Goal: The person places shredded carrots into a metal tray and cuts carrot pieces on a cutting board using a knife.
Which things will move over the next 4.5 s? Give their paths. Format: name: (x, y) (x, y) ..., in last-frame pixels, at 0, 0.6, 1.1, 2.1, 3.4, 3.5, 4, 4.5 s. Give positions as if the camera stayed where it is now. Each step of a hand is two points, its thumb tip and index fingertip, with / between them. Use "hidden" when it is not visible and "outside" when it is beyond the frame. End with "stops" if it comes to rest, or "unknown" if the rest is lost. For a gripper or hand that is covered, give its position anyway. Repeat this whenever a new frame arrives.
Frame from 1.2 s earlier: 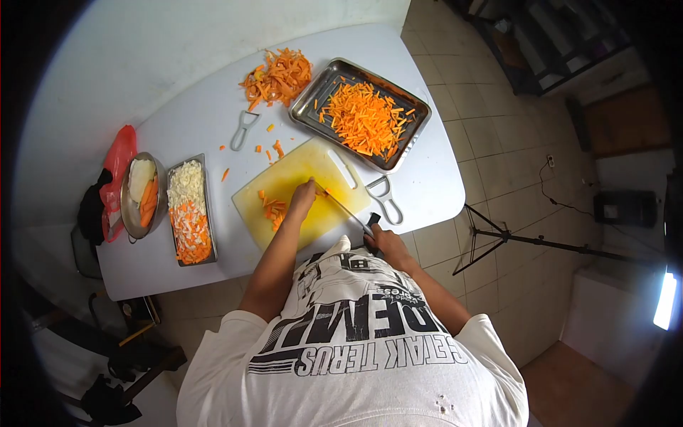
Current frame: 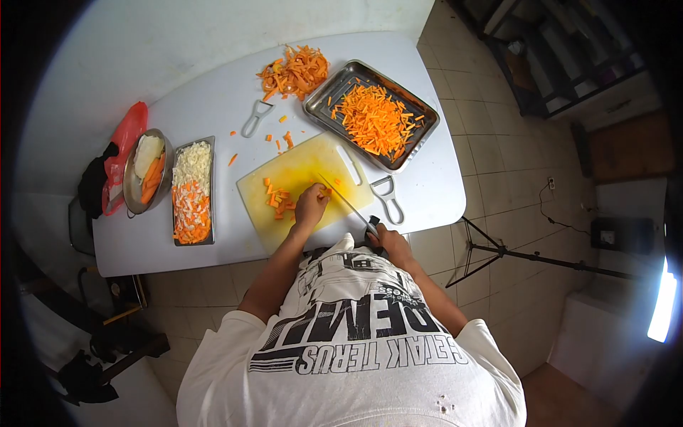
kitchen knife with black handle: (351, 208) (373, 199) (398, 203) (361, 190) (361, 206) (360, 204) (370, 200) (359, 206)
left hand: (329, 198)/(323, 190) (337, 170)/(328, 165) (343, 186)/(342, 180) (282, 198)/(280, 194) (284, 190)/(285, 183) (278, 196)/(280, 190) (288, 198)/(287, 196) (326, 189)/(323, 193)
right hand: (370, 235)/(381, 235) (381, 233)/(390, 238) (403, 234)/(410, 241) (379, 220)/(390, 222) (377, 235)/(388, 239) (376, 234)/(387, 238) (383, 234)/(393, 239) (375, 236)/(386, 239)

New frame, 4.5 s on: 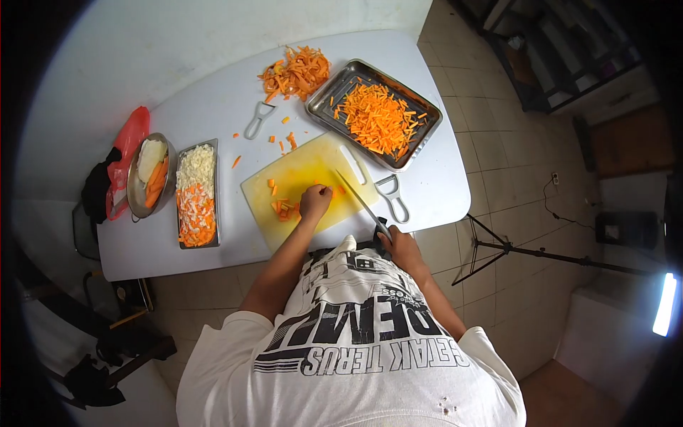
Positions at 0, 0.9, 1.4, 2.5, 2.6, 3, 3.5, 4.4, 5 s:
kitchen knife with black handle: (364, 205) (357, 209) (356, 209) (355, 202) (356, 197) (357, 192) (405, 188) (369, 209) (355, 212)
small bunch of cut carrot pieces: (330, 193) (337, 193) (337, 192) (336, 187) (336, 187) (339, 184) (335, 178) (354, 125) hidden
left hand: (331, 189)/(328, 193) (338, 195)/(329, 197) (334, 194)/(328, 197) (287, 168)/(278, 159) (285, 173)/(285, 166) (335, 173)/(340, 170) (335, 176)/(337, 170) (359, 128)/(357, 118) (334, 176)/(325, 186)
right hand: (381, 235)/(392, 238) (373, 240)/(384, 239) (371, 240)/(381, 238) (371, 229)/(380, 229) (372, 229)/(381, 229) (374, 230)/(384, 232) (408, 229)/(414, 233) (390, 239)/(399, 240) (372, 238)/(381, 240)

